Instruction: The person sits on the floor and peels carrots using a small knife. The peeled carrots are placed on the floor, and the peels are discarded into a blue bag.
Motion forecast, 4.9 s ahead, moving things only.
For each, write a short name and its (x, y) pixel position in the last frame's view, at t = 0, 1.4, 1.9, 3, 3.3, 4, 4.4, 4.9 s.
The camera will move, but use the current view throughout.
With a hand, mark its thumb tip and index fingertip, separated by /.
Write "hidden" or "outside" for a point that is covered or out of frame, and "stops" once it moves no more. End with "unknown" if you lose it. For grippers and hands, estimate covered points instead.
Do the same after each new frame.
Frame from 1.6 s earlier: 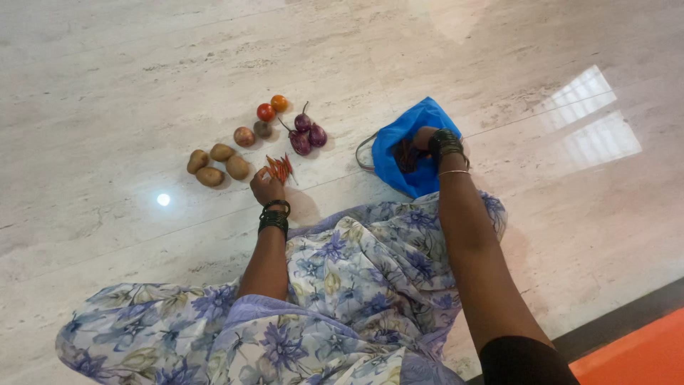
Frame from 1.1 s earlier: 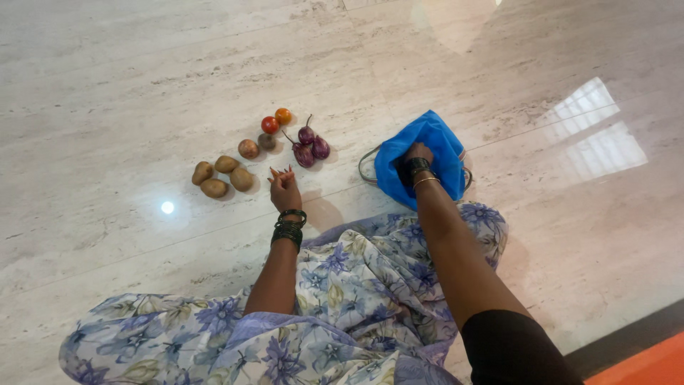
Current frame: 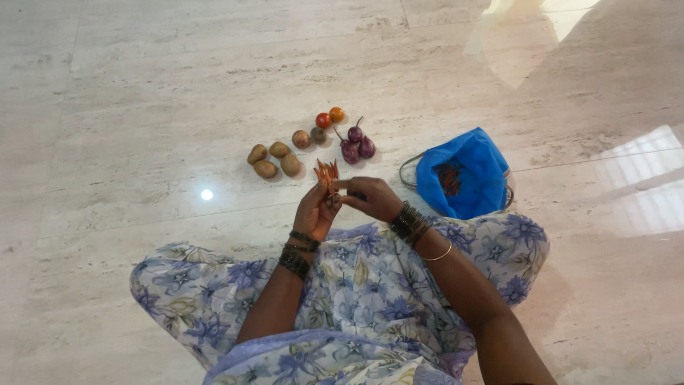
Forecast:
orange-red chili pepper: (332, 190) (342, 187) (339, 185) (346, 177) (344, 179) (352, 188) (348, 188) (332, 177)
left hand: (320, 182)/(329, 184) (340, 187)/(341, 174) (339, 186)/(335, 172) (342, 188)/(340, 175) (344, 188)/(342, 177) (348, 192)/(352, 181) (349, 192)/(347, 179) (331, 183)/(327, 171)
right hand: (343, 200)/(335, 186) (354, 181)/(345, 170) (351, 187)/(343, 175) (352, 183)/(347, 173) (354, 184)/(346, 173) (361, 176)/(355, 166) (357, 179)/(351, 168) (344, 188)/(339, 179)

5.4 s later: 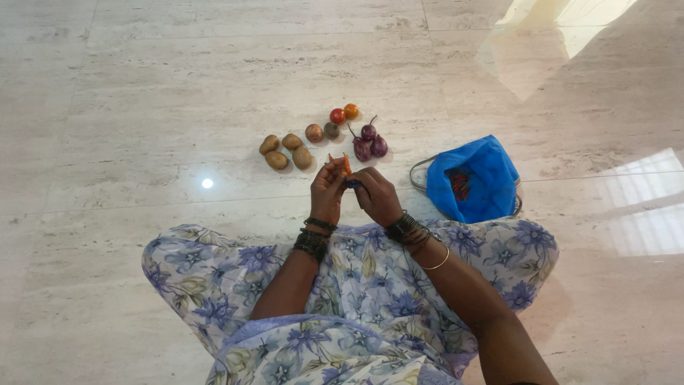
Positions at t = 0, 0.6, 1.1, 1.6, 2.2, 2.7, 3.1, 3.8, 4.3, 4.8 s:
small dark blue cloth: (354, 184) (361, 180) (366, 174) (370, 169) (374, 165) (364, 174) (355, 182) (363, 178) (371, 174) (373, 169)
orange-red chili pepper: (346, 168) (353, 171) (359, 175) (362, 177) (364, 176) (359, 167) (348, 166) (356, 171) (360, 179) (363, 179)
left hand: (342, 172)/(342, 160) (350, 178)/(347, 164) (354, 178)/(353, 165) (362, 184)/(360, 166) (361, 185)/(362, 171) (354, 180)/(354, 166) (349, 176)/(346, 161) (356, 181)/(355, 167) (360, 183)/(360, 168) (362, 186)/(363, 169)
right hand: (360, 185)/(353, 177) (363, 181)/(357, 172) (366, 172)/(364, 163) (372, 171)/(368, 160) (375, 168)/(374, 157) (366, 174)/(362, 164) (359, 182)/(356, 172) (365, 177)/(361, 168) (372, 175)/(368, 164) (374, 170)/(372, 160)

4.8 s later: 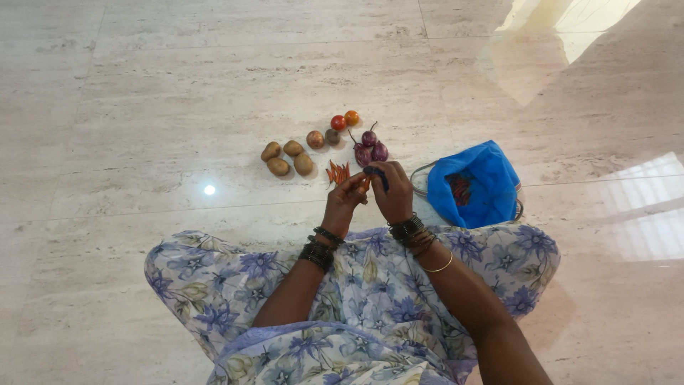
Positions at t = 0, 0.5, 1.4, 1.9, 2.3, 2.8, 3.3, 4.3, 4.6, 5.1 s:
small dark blue cloth: (375, 174) (356, 184) (360, 184) (358, 190) (376, 175) (406, 158) (482, 132) hidden hidden hidden
orange-red chili pepper: (366, 184) (358, 173) (356, 173) (352, 175) (367, 189) (328, 169) hidden hidden hidden hidden
left hand: (364, 190)/(366, 174) (357, 187)/(358, 174) (357, 186)/(356, 171) (352, 184)/(349, 169) (364, 196)/(366, 182) (328, 170)/(325, 164) (339, 179)/(333, 174) (357, 176)/(358, 172) (359, 174)/(361, 170) (360, 171)/(360, 167)
right hand: (376, 175)/(374, 165) (364, 185)/(358, 174) (367, 185)/(362, 175) (363, 188)/(357, 181) (379, 174)/(374, 164) (406, 156)/(406, 146) (487, 131)/(480, 115) (453, 198)/(457, 194) (447, 191)/(449, 184) (456, 195)/(463, 188)

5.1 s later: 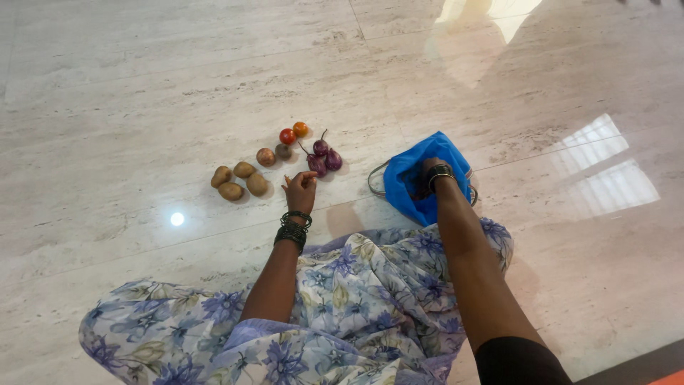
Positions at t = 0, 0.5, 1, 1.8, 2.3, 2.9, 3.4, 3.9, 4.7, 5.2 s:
small dark blue cloth: hidden hidden hidden (447, 169) (350, 200) (306, 193) (292, 198) (284, 206) (295, 195) (299, 196)
yellow-orange chili pepper: hidden hidden (432, 158) (438, 149) (326, 180) (285, 194) (289, 201) (275, 202) (293, 203) (293, 200)
left hand: (315, 180)/(314, 176) (320, 180)/(320, 175) (317, 179)/(317, 175) (318, 181)/(317, 176) (329, 181)/(328, 175) (287, 200)/(286, 189) (293, 202)/(291, 192) (284, 203)/(282, 191) (298, 203)/(294, 190) (299, 204)/(298, 188)
right hand: (417, 188)/(423, 180) (397, 174)/(403, 168) (428, 169)/(438, 163) (439, 164)/(449, 161) (338, 193)/(333, 194) (309, 195)/(300, 187) (300, 198)/(288, 192) (293, 203)/(282, 196) (303, 194)/(292, 186) (305, 196)/(296, 188)

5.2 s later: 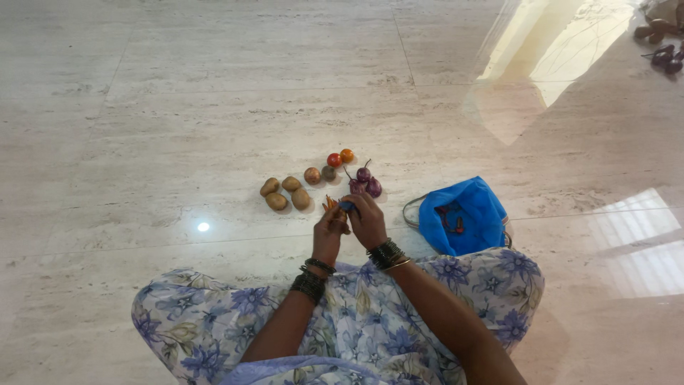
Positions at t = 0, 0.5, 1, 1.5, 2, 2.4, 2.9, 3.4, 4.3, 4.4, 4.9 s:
small dark blue cloth: (347, 206) (339, 216) (356, 202) (349, 207) (336, 213) (346, 206) (335, 214) (332, 221) (351, 201) stops
left hand: (343, 217)/(343, 204) (332, 218)/(331, 205) (348, 223)/(349, 209) (346, 223)/(346, 206) (334, 217)/(334, 204) (344, 221)/(344, 211) (332, 217)/(332, 204) (326, 215)/(324, 205) (348, 221)/(346, 204) (346, 220)/(345, 203) (347, 222)/(345, 209)
right hand: (352, 208)/(347, 198) (345, 218)/(337, 209) (359, 204)/(354, 194) (356, 209)/(349, 199) (343, 215)/(336, 205) (353, 209)/(348, 199) (342, 215)/(338, 206) (342, 222)/(334, 212) (355, 203)/(348, 194) stops

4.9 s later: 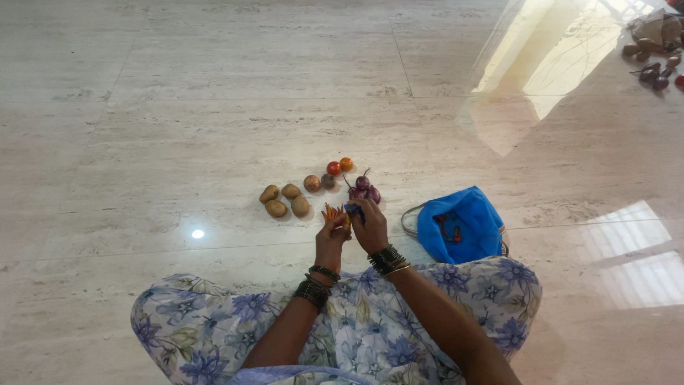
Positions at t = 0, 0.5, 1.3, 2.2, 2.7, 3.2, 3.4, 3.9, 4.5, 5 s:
small dark blue cloth: (353, 210) (350, 212) (347, 211) (348, 209) (339, 219) (350, 215) (352, 210) (358, 210) (345, 217) (350, 213)
yellow-orange chili pepper: (346, 220) (343, 222) (344, 204) (342, 220) (339, 210) (344, 224) (345, 220) (352, 223) (337, 222) (343, 222)
left hand: (347, 228)/(345, 216) (344, 224)/(343, 213) (344, 216)/(342, 202) (346, 222)/(349, 212) (337, 217)/(339, 209) (345, 224)/(345, 213) (345, 226)/(345, 212) (352, 231)/(352, 217) (339, 226)/(338, 218) (344, 227)/(342, 218)

